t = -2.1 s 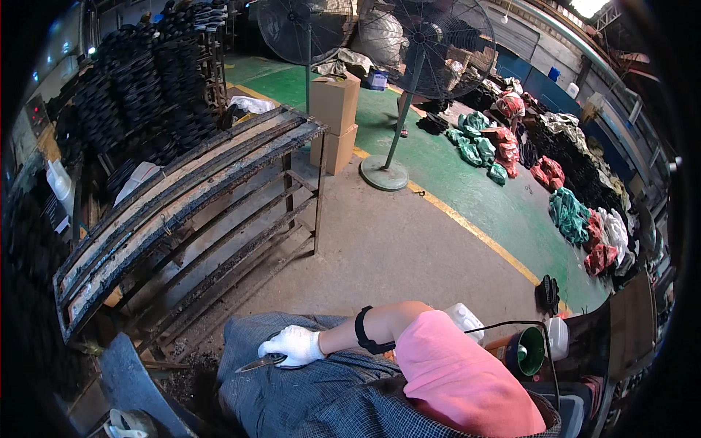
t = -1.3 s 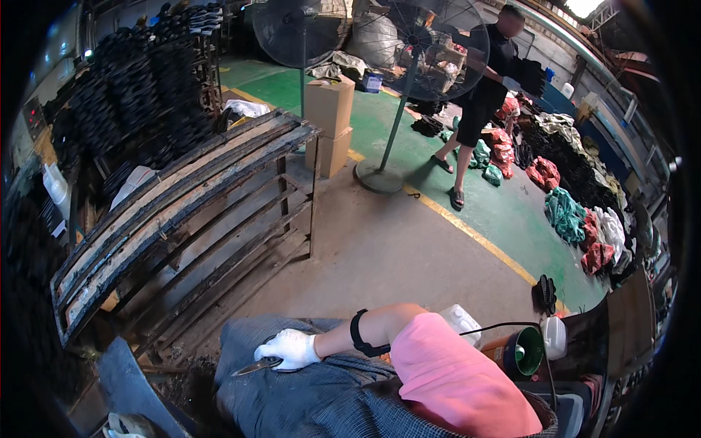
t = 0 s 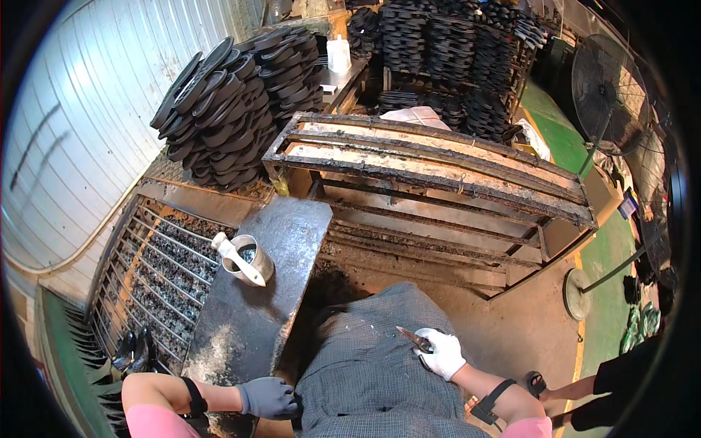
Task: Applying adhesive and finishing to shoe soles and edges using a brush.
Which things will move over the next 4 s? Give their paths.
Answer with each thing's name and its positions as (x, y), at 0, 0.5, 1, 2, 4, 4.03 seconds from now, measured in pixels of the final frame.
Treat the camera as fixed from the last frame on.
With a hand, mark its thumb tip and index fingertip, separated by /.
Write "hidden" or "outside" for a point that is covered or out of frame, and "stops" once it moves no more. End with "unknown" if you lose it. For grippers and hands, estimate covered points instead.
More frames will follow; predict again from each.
black-handled scissors: (416, 341) (416, 340) (417, 340) (417, 340) (412, 324) (408, 323)
left hand: (289, 414)/(286, 406) (287, 414)/(285, 408) (287, 414)/(286, 407) (286, 413)/(287, 408) (175, 373)/(159, 362) (176, 374)/(162, 363)
right hand: (414, 350)/(417, 335) (414, 350)/(416, 335) (414, 350)/(416, 335) (414, 350)/(417, 335) (410, 327)/(408, 313) (409, 325)/(406, 311)

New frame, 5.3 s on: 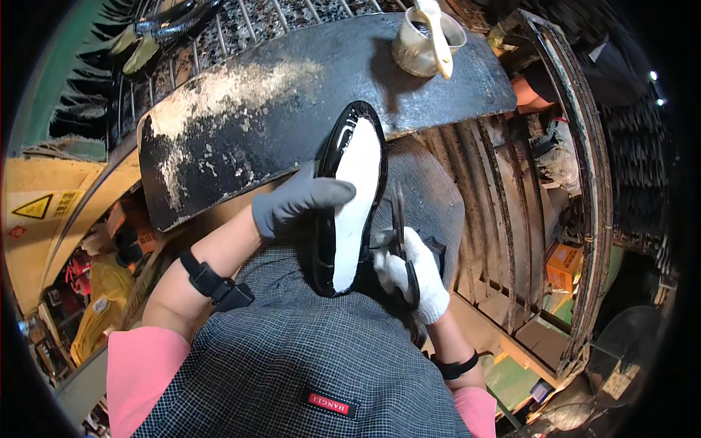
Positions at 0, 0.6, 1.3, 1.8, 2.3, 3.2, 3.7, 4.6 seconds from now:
black-handled scissors: (401, 243) (405, 210) (415, 232) (395, 281) (386, 243) (407, 270) (430, 207) (340, 99)
glossy black shoe with white underside: (350, 199) (353, 198) (362, 204) (364, 203) (367, 193) (371, 193) (376, 193) (334, 216)
left hand: (347, 195)/(363, 175) (326, 177)/(351, 172) (349, 165)/(378, 163) (340, 171)/(365, 167) (347, 182)/(359, 153) (356, 183)/(364, 153) (355, 160)/(381, 150) (350, 187)/(358, 146)
right hand: (379, 258)/(378, 241) (374, 216)/(383, 205) (383, 239)/(391, 229) (381, 300)/(389, 293) (369, 251)/(385, 244) (389, 288)/(397, 291) (413, 205)/(403, 207) (464, 21)/(445, 3)

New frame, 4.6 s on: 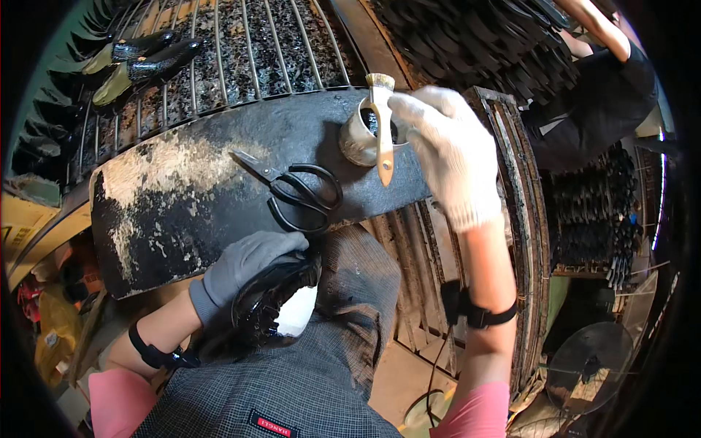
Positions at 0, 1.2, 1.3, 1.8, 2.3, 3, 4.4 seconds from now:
wooden-handled brush: (383, 126) (440, 132) (459, 166) (399, 276) (400, 257) (451, 370) (421, 374)
glossy black shoe with white underside: (277, 301) (274, 300) (272, 303) (349, 297) (360, 299) (396, 288) (384, 288)
left hand: (291, 274)/(299, 236) (290, 282)/(305, 243) (287, 278)/(298, 245) (337, 266)/(351, 248) (340, 274)/(360, 258) (346, 328)/(383, 261) (369, 251)/(386, 254)
right hand: (414, 126)/(399, 108) (414, 131)/(416, 122) (439, 160)/(443, 147) (409, 275)/(406, 271) (404, 256)/(402, 259) (489, 370)/(474, 359) (408, 384)/(422, 370)

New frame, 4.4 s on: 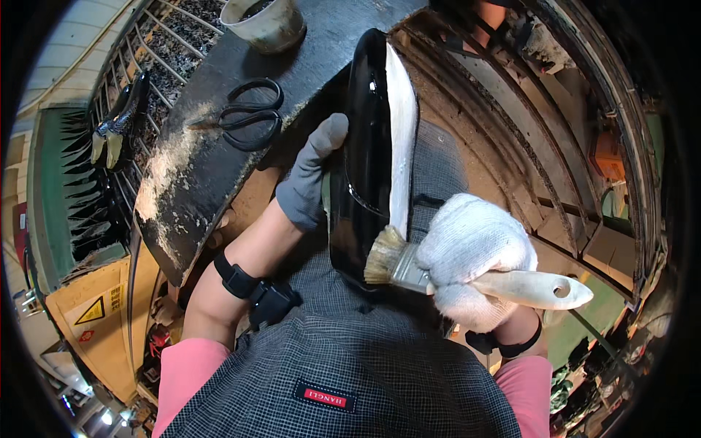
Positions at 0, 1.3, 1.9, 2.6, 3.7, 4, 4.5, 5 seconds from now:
black-handled scissors: (235, 118) (235, 118) (235, 118) (235, 118) (341, 230) (344, 206) (349, 223) (268, 122)
wooden-handled brush: (476, 279) (632, 98) (630, 82) (275, 1) stops
glossy black shoe with white underside: (372, 159) (461, 85) (471, 12) hidden hidden hidden hidden hidden
glossy black shoe with white underside: (125, 118) (125, 118) (125, 118) (135, 111) (276, 208) (269, 208) (276, 210) (217, 223)
left hand: (323, 123)/(372, 116) (488, 87)/(446, 56) (430, 139)/(451, 111) (151, 107)/(139, 85) (266, 200)/(284, 173) (268, 201)/(272, 165) (285, 192)/(288, 171) (288, 241)/(244, 175)
right hand: (426, 304)/(449, 277) (644, 88)/(637, 77) (650, 102)/(641, 83) outside (351, 257)/(345, 242) (338, 221)/(339, 212) (344, 234)/(350, 222) (276, 128)/(275, 105)

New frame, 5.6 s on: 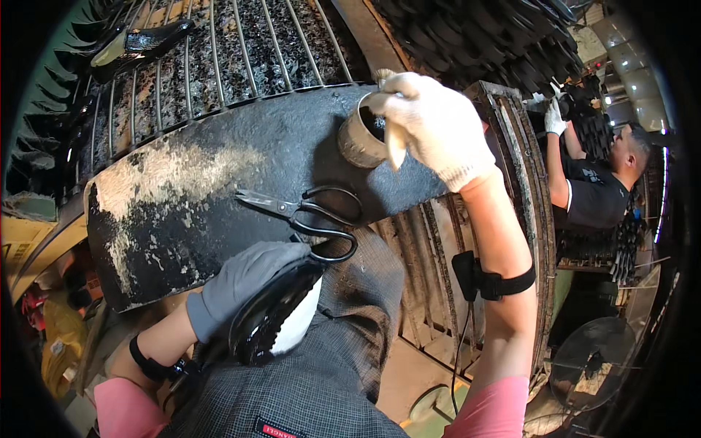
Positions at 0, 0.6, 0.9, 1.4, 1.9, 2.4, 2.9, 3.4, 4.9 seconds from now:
wooden-handled brush: (392, 120) (535, 93) (466, 169) (416, 278) (423, 308) (465, 382) (489, 239) (489, 239) (535, 290)
glossy black shoe with white underside: (278, 310) (275, 314) (293, 323) (384, 317) (414, 327) (462, 323) (421, 304) (435, 314) (468, 305)
left hand: (304, 286)/(303, 258) (289, 291)/(300, 255) (291, 285)/(305, 253) (334, 273)/(351, 251) (356, 286)/(378, 263) (362, 338)/(409, 281) (341, 326)/(361, 272) (352, 321)/(377, 271) (432, 248)/(434, 269)
right hand: (398, 119)/(388, 106) (537, 79)/(521, 51) (450, 168)/(454, 155) (422, 275)/(417, 271) (420, 304)/(426, 304) (485, 376)/(479, 366) (507, 245)/(492, 239) (495, 242)/(487, 236) (534, 296)/(533, 290)

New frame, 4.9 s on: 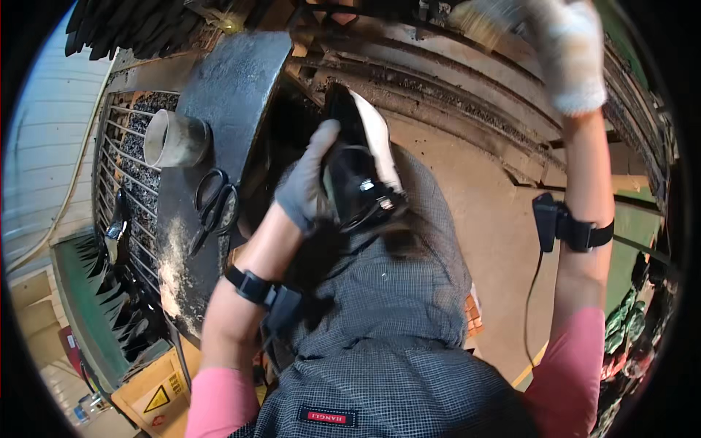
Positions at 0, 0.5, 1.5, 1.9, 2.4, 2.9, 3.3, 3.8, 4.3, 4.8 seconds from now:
black-handled scissors: (212, 214) (212, 214) (212, 214) (222, 212) (288, 231) (304, 280) (352, 316) (362, 224) (318, 190) (323, 195)
wooden-handled brush: (515, 13) (563, 2) (146, 143) (165, 165) stops
glossy black shoe with white underside: (361, 159) (374, 31) hidden hidden hidden hidden hidden hidden hidden hidden
glossy black shoe with white underside: (115, 228) (115, 228) (121, 218) (118, 236) (217, 303) (261, 275) (256, 279) (259, 288) (290, 279) (287, 287)
left hand: (333, 121)/(377, 129) (385, 47)/(377, 34) (141, 215)/(119, 194) (137, 234)/(113, 211) (230, 309)/(239, 252) (234, 267)/(269, 230) (230, 264)/(263, 230) (237, 260)/(271, 232) (268, 255)/(303, 233) (280, 251)/(312, 245)
right hand: (488, 18)/(484, 13) outside (159, 166)/(140, 163) (240, 204)/(211, 203) (286, 255)/(288, 236) (310, 282)/(304, 277) (352, 326)/(358, 319) (350, 234)/(341, 218) (342, 193)/(322, 176) (345, 202)/(340, 188)

